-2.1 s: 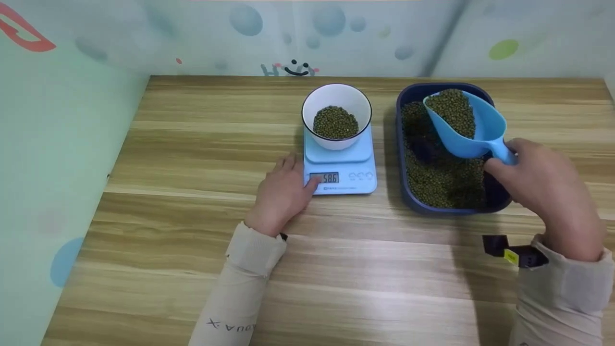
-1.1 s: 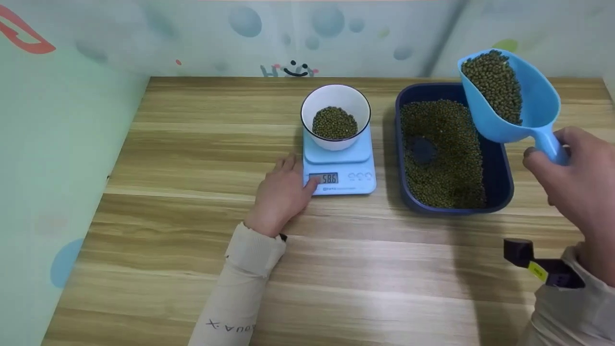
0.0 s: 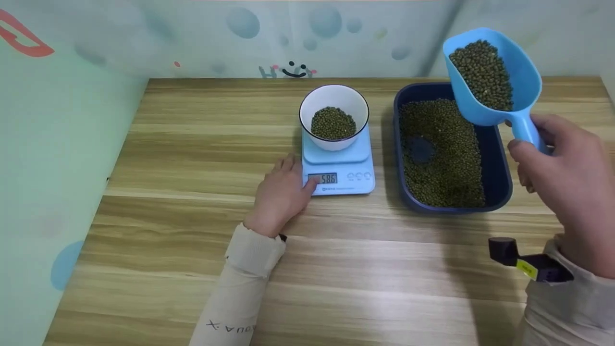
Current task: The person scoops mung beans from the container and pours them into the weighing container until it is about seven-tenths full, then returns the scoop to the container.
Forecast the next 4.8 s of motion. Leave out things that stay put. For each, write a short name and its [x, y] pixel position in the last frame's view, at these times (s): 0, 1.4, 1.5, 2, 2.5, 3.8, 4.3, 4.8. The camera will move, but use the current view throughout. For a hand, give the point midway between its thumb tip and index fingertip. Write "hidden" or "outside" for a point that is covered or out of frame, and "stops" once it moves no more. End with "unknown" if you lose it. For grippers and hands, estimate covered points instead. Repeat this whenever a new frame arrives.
light blue plastic scoop: [496, 82] [397, 100] [395, 99] [393, 99] [391, 96] [385, 96] stops
right hand: [512, 131] [423, 128] [422, 127] [413, 127] [412, 122] [404, 123] [403, 126] [400, 126]

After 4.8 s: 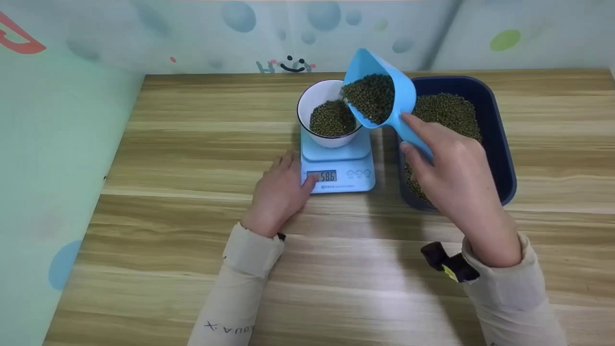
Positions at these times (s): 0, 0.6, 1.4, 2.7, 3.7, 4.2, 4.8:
light blue plastic scoop: [381, 94] [375, 95] [372, 96] [372, 92] [363, 91] [359, 91] [357, 89]
right hand: [400, 123] [393, 126] [389, 127] [387, 125] [380, 127] [379, 125] [377, 122]

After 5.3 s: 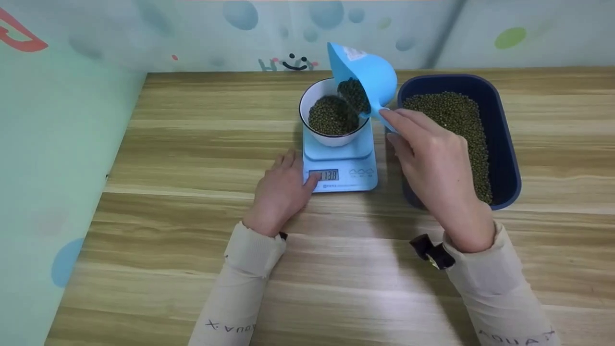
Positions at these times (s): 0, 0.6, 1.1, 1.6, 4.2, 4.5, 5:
light blue plastic scoop: [366, 82] [368, 79] [363, 79] [366, 78] [496, 175] [494, 169] [481, 152]
right hand: [384, 116] [387, 114] [383, 117] [388, 115] [544, 145] [543, 142] [528, 137]

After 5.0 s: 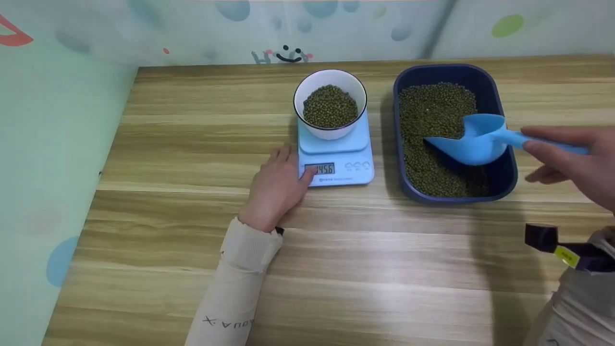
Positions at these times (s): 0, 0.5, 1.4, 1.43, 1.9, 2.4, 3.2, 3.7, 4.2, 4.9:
light blue plastic scoop: [478, 143] [461, 131] [444, 119] [444, 118] [444, 118] [441, 117] [458, 115] [474, 107] [502, 92] [484, 85]
right hand: [526, 127] [503, 128] [479, 124] [479, 125] [467, 133] [462, 141] [486, 141] [507, 138] [535, 127] [514, 122]

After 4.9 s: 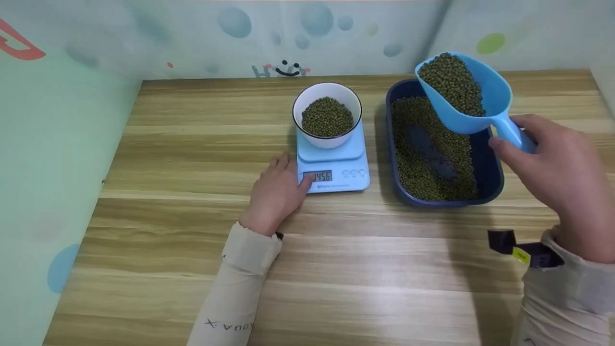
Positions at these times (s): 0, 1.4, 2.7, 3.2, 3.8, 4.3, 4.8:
light blue plastic scoop: [469, 97] [382, 89] [371, 93] stops
right hand: [497, 130] [415, 117] [404, 116] [404, 116] [402, 117] [398, 117] [395, 114]

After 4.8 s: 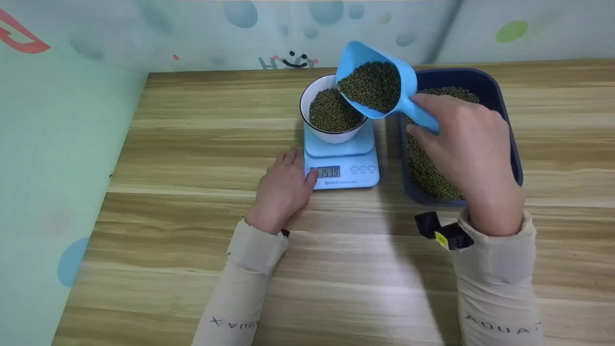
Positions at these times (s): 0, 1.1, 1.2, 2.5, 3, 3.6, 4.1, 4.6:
right hand: [407, 107] [407, 103] [405, 103] [398, 108] [397, 108] [399, 102] stops

